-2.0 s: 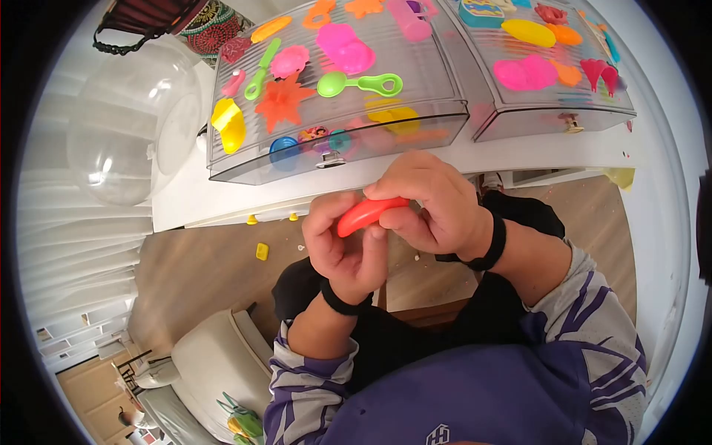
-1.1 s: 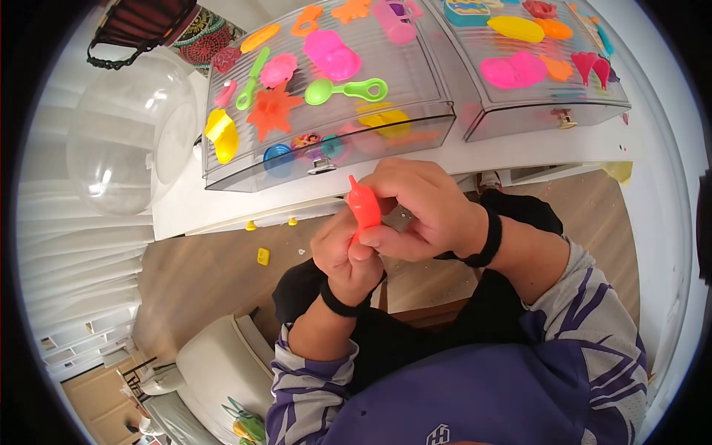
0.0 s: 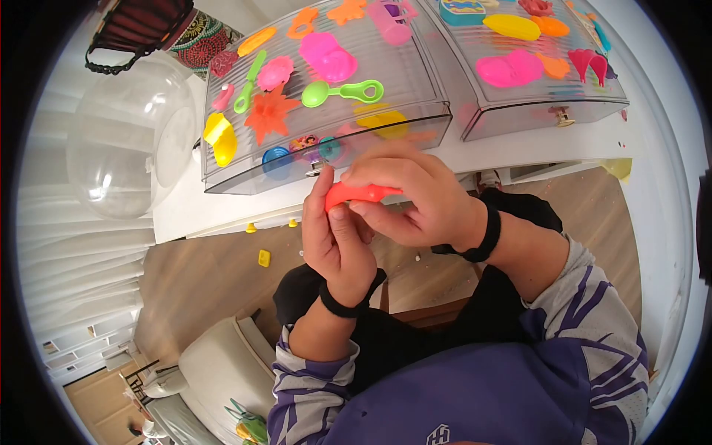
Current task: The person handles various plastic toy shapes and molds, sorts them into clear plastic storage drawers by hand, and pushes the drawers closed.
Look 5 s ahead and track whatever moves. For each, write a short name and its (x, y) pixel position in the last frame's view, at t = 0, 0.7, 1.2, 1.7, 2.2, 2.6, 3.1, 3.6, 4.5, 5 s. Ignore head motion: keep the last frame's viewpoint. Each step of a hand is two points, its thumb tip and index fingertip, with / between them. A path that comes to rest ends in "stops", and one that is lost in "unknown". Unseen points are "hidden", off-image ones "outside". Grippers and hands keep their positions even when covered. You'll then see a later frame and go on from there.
red toy chili pepper: (359, 192) (374, 199) (391, 212) (408, 208) (407, 203) (403, 206) (398, 213) (395, 214) (398, 217) (400, 226)
clear plastic drawer with silver knob: (323, 154) (323, 154) (323, 154) (323, 154) (323, 154) (323, 154) (323, 154) (323, 154) (327, 166) (330, 174)
left hand: (334, 210)/(323, 169) (351, 224)/(368, 217) (361, 230)/(366, 215) (366, 214)/(340, 176) (346, 210)/(301, 160) (357, 218)/(300, 155) (365, 222)/(307, 157) (347, 205)/(302, 162) (342, 209)/(326, 180) (353, 212)/(326, 190)
right hand: (357, 205)/(350, 178) (357, 230)/(361, 185) (364, 243)/(382, 198) (378, 245)/(393, 195) (376, 237)/(393, 185) (371, 239)/(386, 191) (367, 239)/(386, 200) (367, 236)/(383, 199) (373, 241)/(386, 203) (375, 245)/(383, 216)

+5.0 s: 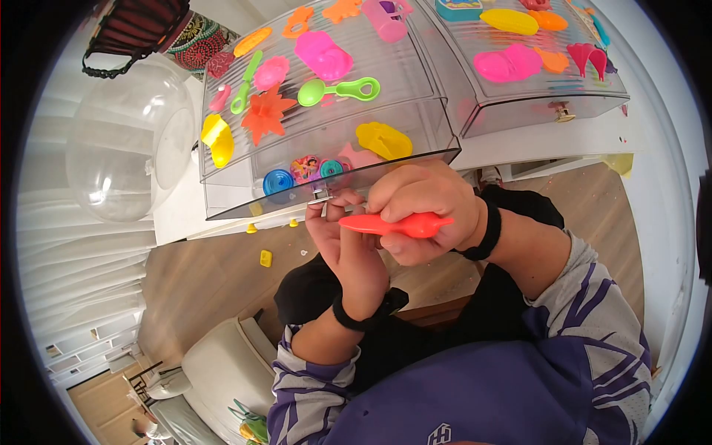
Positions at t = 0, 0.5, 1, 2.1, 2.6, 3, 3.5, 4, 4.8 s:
red toy chili pepper: (398, 225) (408, 232) (412, 234) (410, 242) (401, 250) (396, 246) (382, 233) (379, 235) (391, 231)
left hand: (352, 212)/(325, 189) (386, 235)/(359, 200) (357, 239)/(385, 223) (370, 251)/(395, 231) (423, 262)/(395, 237) (387, 273)/(393, 237) (368, 247)/(361, 210) (387, 242)/(363, 216) (370, 241)/(366, 212)
right hand: (374, 245)/(381, 215) (386, 268)/(398, 226) (451, 267)/(404, 224) (446, 241)/(406, 228) (421, 237)/(403, 231) (410, 237)/(404, 229) (387, 226)/(390, 223) (383, 228)/(389, 223) (367, 243)/(376, 217)

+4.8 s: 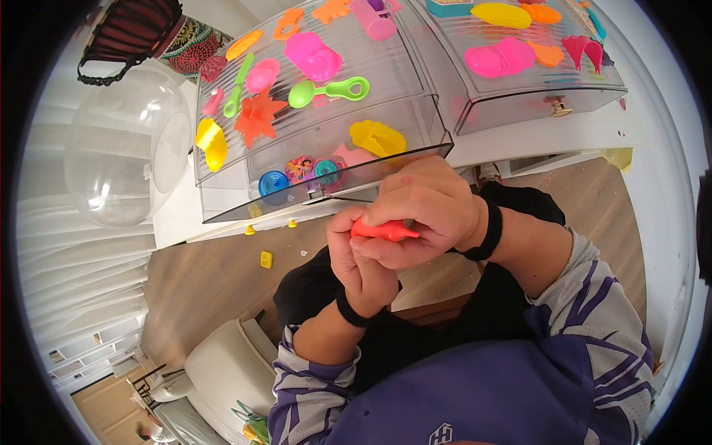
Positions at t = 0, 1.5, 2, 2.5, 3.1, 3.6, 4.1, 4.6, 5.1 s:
left hand: (363, 241)/(359, 211) (374, 238)/(363, 209) (378, 233)/(363, 208) (372, 235)/(362, 210) (377, 235)/(362, 208) (371, 234)/(363, 209) (368, 233)/(361, 209) (380, 233)/(360, 206) (369, 233)/(359, 205)

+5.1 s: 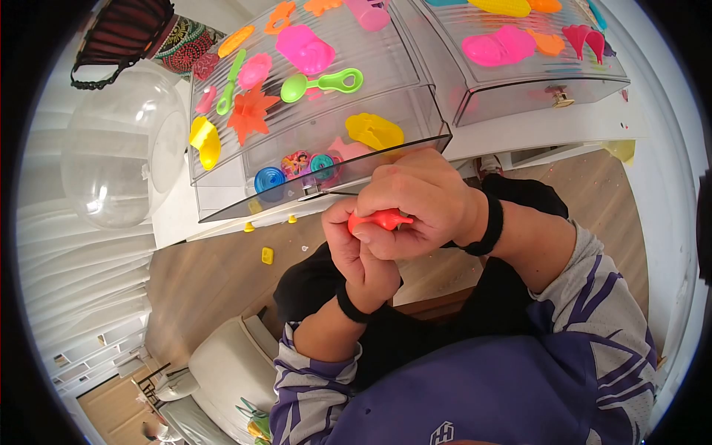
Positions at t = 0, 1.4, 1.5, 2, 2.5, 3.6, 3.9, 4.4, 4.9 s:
left hand: (367, 229)/(356, 201) (353, 229)/(359, 199) (354, 230)/(358, 199) (351, 229)/(358, 198) (354, 230)/(358, 199) (350, 226)/(354, 197) (349, 228)/(356, 197) (356, 228)/(355, 199) (351, 225)/(354, 198)

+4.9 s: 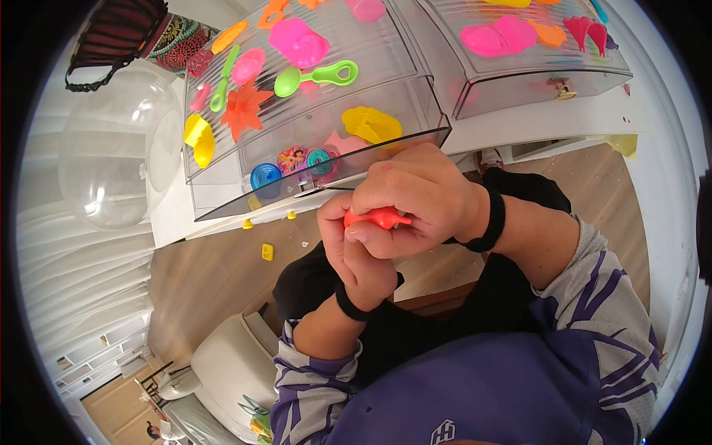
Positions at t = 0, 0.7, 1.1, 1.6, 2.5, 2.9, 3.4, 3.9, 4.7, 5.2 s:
red toy chili pepper: (376, 217) (375, 89) (344, 88) (295, 188) stops
green toy scoop with round bowl: (315, 76) (315, 76) (315, 76) (315, 76) (314, 34) (313, 27) (310, 31) (313, 54) (310, 79) (308, 85)
left hand: (349, 222)/(352, 195) (393, 218)/(396, 189) (406, 217)/(416, 191) (410, 219)/(423, 194) (412, 222)/(426, 200) (409, 219)/(428, 202) (415, 220)/(428, 200) (417, 219)/(430, 202) stops
right hand: (352, 226)/(360, 211) (397, 103)/(412, 61) (355, 112)/(358, 73) (340, 95)/(333, 57) (346, 35)/(358, 20) (344, 22)/(355, 14) (348, 5)/(331, 10) (326, 64)/(342, 49) (312, 70)/(327, 60) (310, 77)/(326, 62)

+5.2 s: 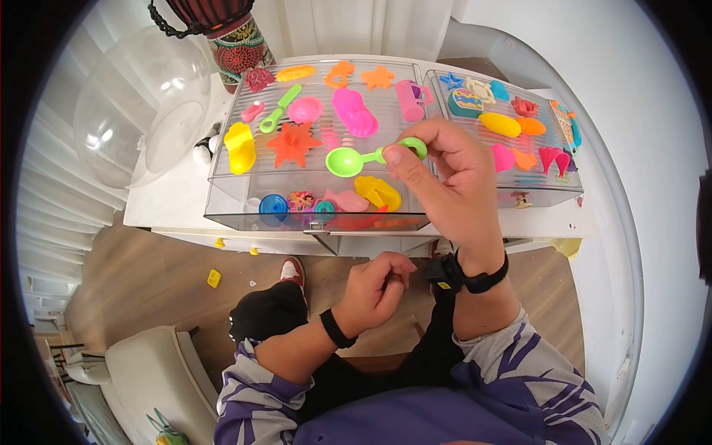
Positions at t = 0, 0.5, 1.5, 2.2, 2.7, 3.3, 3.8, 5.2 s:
green toy scoop with round bowl: (373, 157) (358, 182) (348, 189) (324, 176) stops
right hand: (385, 156)/(394, 149) (369, 172)/(375, 162) (362, 182)/(365, 175) (357, 186)/(361, 176) (356, 187)/(361, 178) (354, 189)/(360, 178) (353, 189)/(359, 178) (352, 188)/(354, 182)

